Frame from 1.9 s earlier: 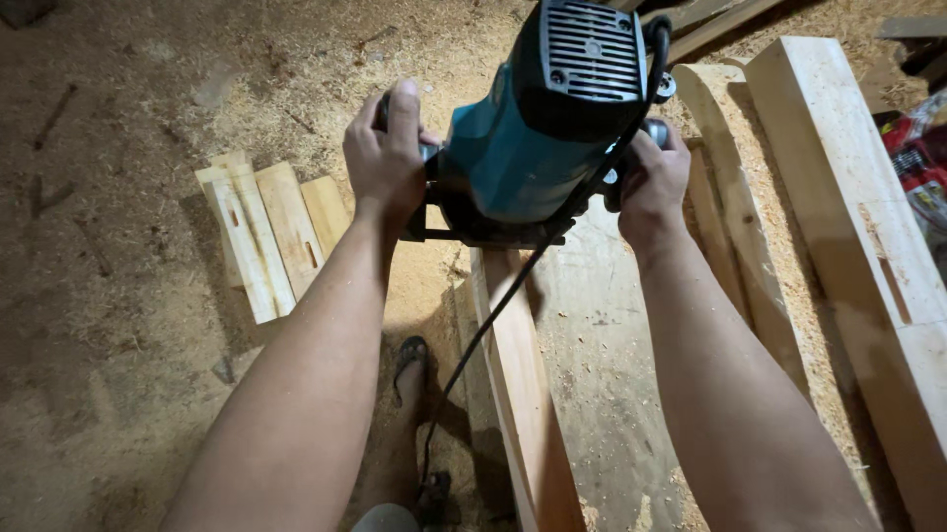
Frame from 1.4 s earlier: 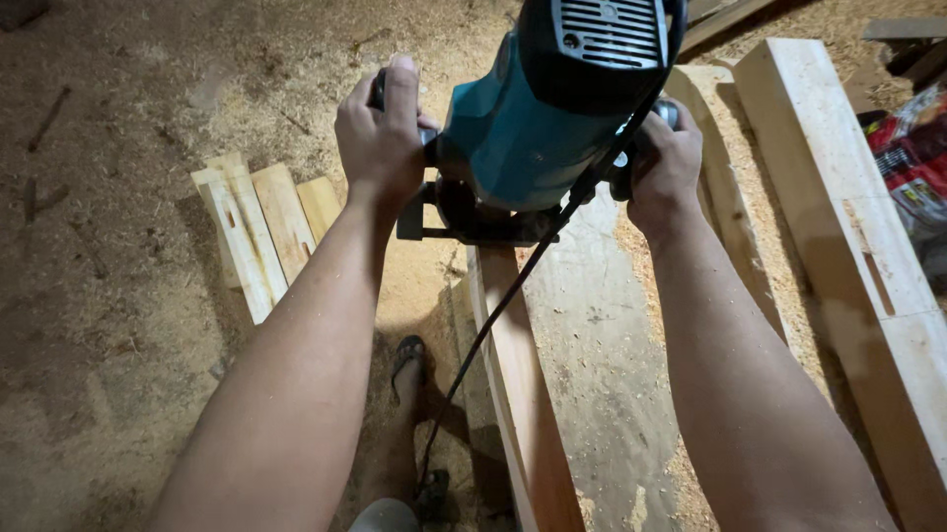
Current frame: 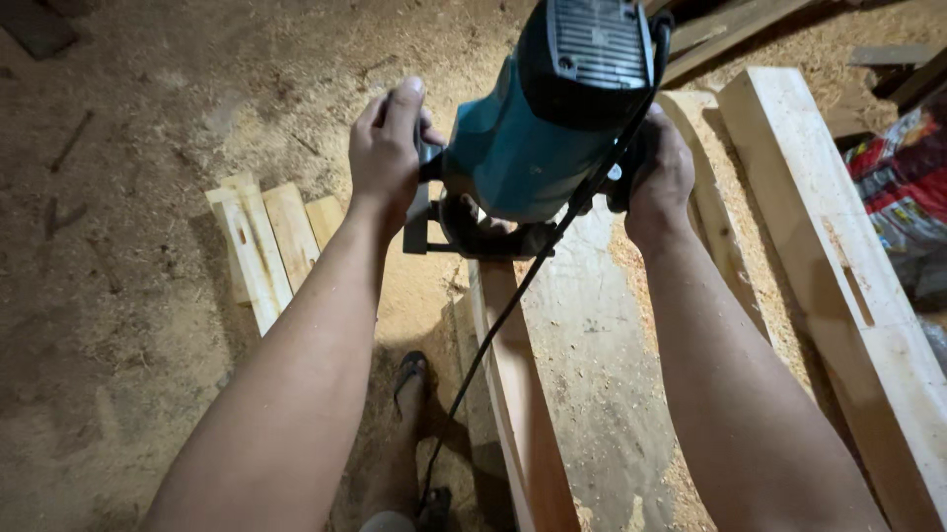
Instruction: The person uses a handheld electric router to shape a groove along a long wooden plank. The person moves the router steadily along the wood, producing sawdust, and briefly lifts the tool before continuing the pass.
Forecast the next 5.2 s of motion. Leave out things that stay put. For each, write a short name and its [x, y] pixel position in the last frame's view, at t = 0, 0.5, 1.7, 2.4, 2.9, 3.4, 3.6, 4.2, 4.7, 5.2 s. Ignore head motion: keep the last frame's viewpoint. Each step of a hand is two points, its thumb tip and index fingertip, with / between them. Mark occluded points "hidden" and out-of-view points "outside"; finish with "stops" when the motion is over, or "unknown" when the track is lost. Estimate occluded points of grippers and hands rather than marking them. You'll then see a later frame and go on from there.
teal and black electric router with power cord: [536, 140] [535, 139] [529, 147] [522, 155] [532, 143] [522, 158] [524, 153] [520, 147] [532, 134] [534, 144]
left hand: [413, 80]/[422, 115] [401, 78]/[421, 131] [407, 91]/[426, 140] [408, 101]/[424, 145] [404, 83]/[423, 129] [408, 109]/[423, 142] [405, 99]/[423, 139] [403, 95]/[421, 135] [404, 82]/[418, 130] [404, 84]/[421, 140]
right hand: [659, 107]/[623, 119] [652, 109]/[617, 117] [646, 123]/[621, 129] [640, 128]/[615, 134] [653, 110]/[624, 115] [631, 134]/[612, 137] [641, 125]/[618, 134] [640, 131]/[619, 132] [652, 109]/[625, 121] [652, 119]/[628, 128]

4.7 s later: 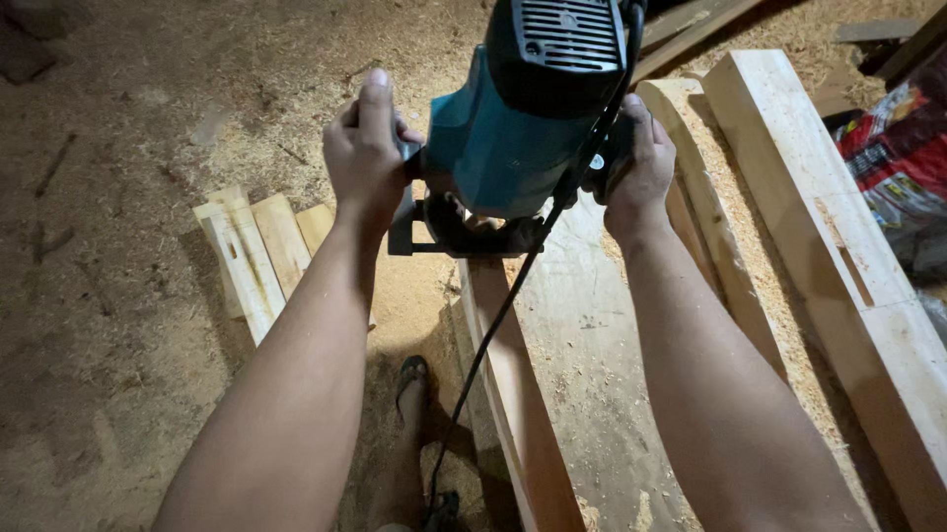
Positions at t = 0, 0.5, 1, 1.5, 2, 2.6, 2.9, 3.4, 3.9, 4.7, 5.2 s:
teal and black electric router with power cord: [513, 133] [516, 143] [516, 145] [511, 148] [503, 165] [515, 145] [507, 156] [507, 155] [513, 151] [507, 162] [515, 148]
left hand: [376, 86]/[396, 135] [376, 88]/[399, 145] [381, 94]/[402, 142] [377, 101]/[400, 144] [378, 120]/[400, 158] [378, 92]/[400, 139] [380, 111]/[402, 149] [378, 113]/[399, 153] [382, 103]/[402, 146] [381, 120]/[400, 162] [375, 99]/[397, 145]
right hand: [635, 100]/[609, 114] [635, 111]/[611, 122] [636, 115]/[613, 116] [630, 120]/[607, 123] [617, 136]/[592, 140] [633, 114]/[601, 123] [620, 132]/[597, 135] [622, 129]/[595, 133] [631, 117]/[602, 129] [620, 136]/[593, 137] [634, 117]/[600, 129]

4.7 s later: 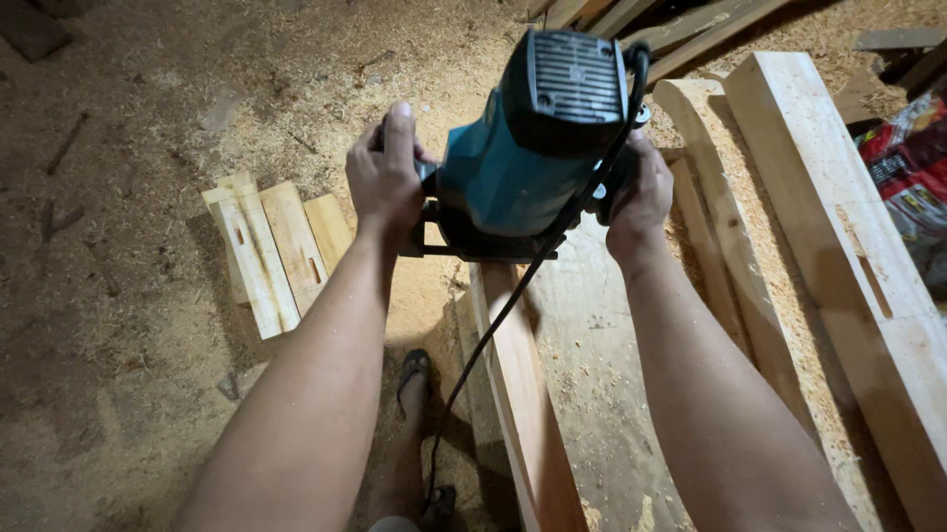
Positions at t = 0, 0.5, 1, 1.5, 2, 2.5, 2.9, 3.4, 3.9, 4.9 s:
left hand: [401, 108]/[418, 152] [397, 86]/[416, 134] [401, 109]/[418, 153] [399, 98]/[416, 143] [400, 93]/[415, 143] [401, 118]/[418, 159] [399, 101]/[416, 147] [397, 96]/[409, 151] [399, 120]/[418, 158] [398, 99]/[414, 144]
right hand: [642, 134]/[613, 135] [659, 114]/[622, 126] [637, 133]/[606, 135] [648, 128]/[612, 135] [655, 118]/[615, 133] [634, 140]/[598, 147] [652, 128]/[615, 131] [659, 127]/[617, 128] [634, 138]/[603, 151] [661, 126]/[617, 130]

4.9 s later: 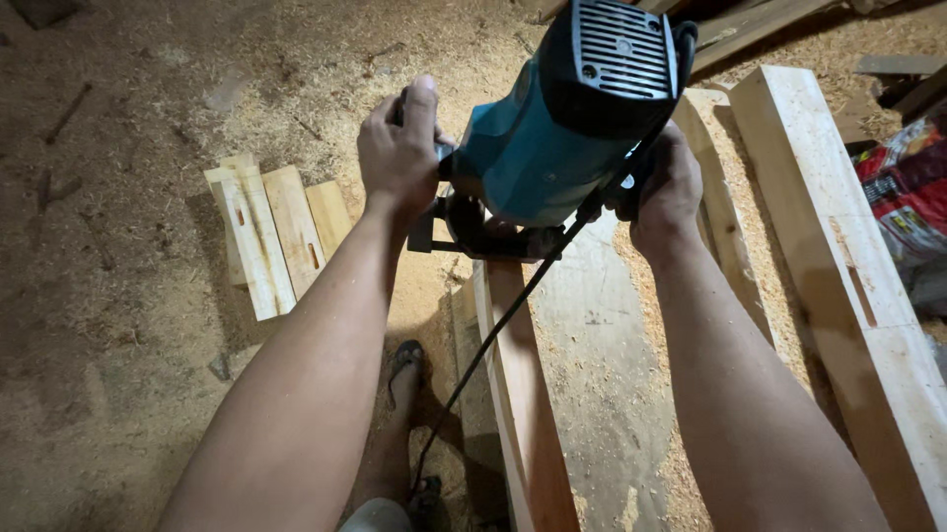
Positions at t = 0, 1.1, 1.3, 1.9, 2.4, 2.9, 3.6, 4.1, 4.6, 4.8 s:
teal and black electric router with power cord: [552, 142] [543, 153] [535, 164] [544, 152] [551, 148] [541, 164] [555, 148] [549, 156] [530, 168] [534, 165]
left hand: [423, 83]/[434, 129] [423, 97]/[432, 138] [420, 110]/[431, 144] [423, 95]/[434, 140] [421, 88]/[433, 136] [423, 110]/[434, 149] [426, 87]/[433, 133] [427, 91]/[398, 71] [562, 268]/[550, 244] [577, 344]/[566, 321]
right hand: [673, 126]/[629, 128] [664, 134]/[627, 140] [653, 143]/[621, 143] [665, 135]/[626, 136] [678, 135]/[637, 133] [653, 148]/[620, 152] [675, 127]/[634, 133] [655, 127]/[647, 127] [646, 127]/[647, 130] [649, 126]/[647, 137]

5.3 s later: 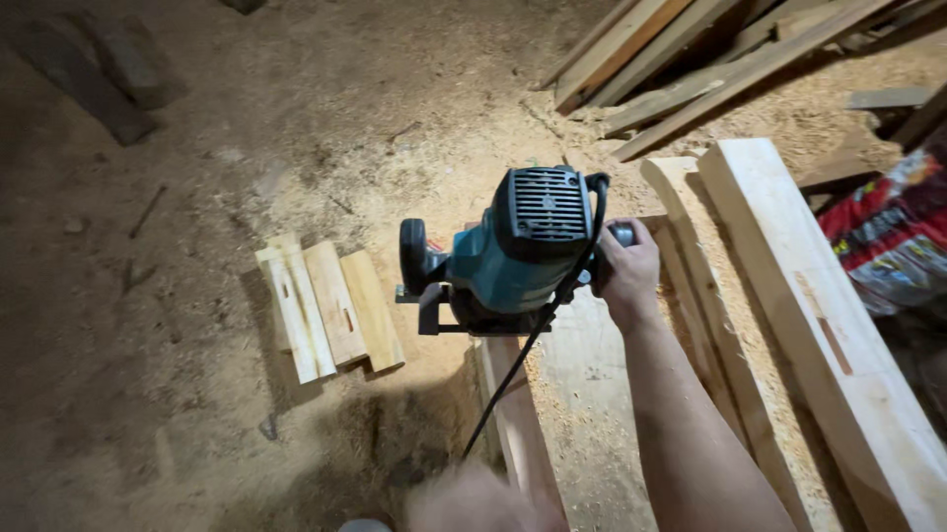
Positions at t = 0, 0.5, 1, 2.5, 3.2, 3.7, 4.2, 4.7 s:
left hand: [491, 457]/[489, 447] [463, 429]/[471, 438] [263, 341]/[292, 360] [386, 216]/[406, 241] [412, 216]/[428, 248] [412, 218]/[430, 249] [412, 228]/[427, 255] [411, 216]/[426, 248]

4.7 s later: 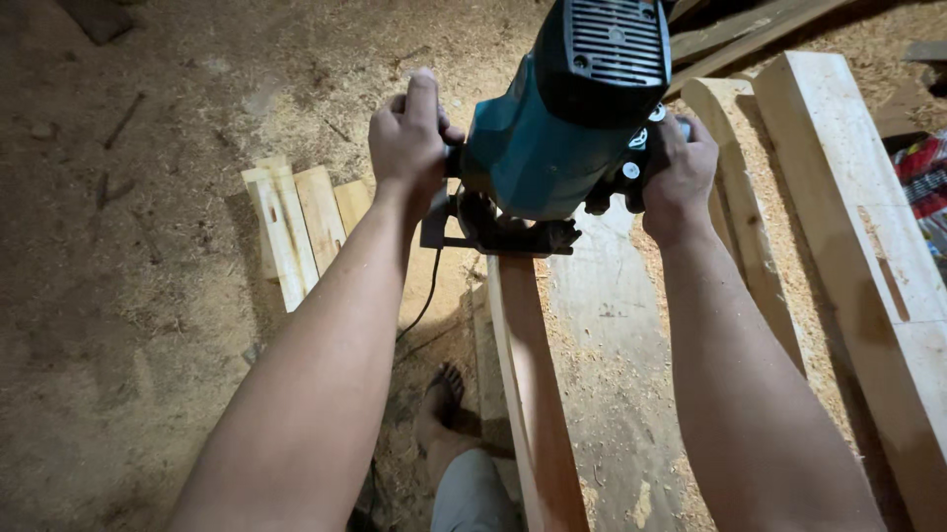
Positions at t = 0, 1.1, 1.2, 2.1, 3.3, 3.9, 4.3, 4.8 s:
teal and black electric router with power cord: [555, 136] [555, 133] [555, 136] [540, 157] [541, 158] [543, 162] [553, 143] [542, 156]
left hand: [422, 70]/[437, 121] [423, 78]/[440, 126] [422, 73]/[442, 121] [422, 103]/[441, 140] [423, 99]/[442, 140] [423, 103]/[444, 147] [422, 85]/[442, 136] [423, 97]/[441, 143]
right hand: [662, 113]/[649, 127] [665, 114]/[655, 126] [667, 105]/[654, 115] [642, 135]/[635, 145] [641, 136]/[638, 146] [641, 135]/[636, 145] [660, 123]/[652, 135] [645, 134]/[641, 139]

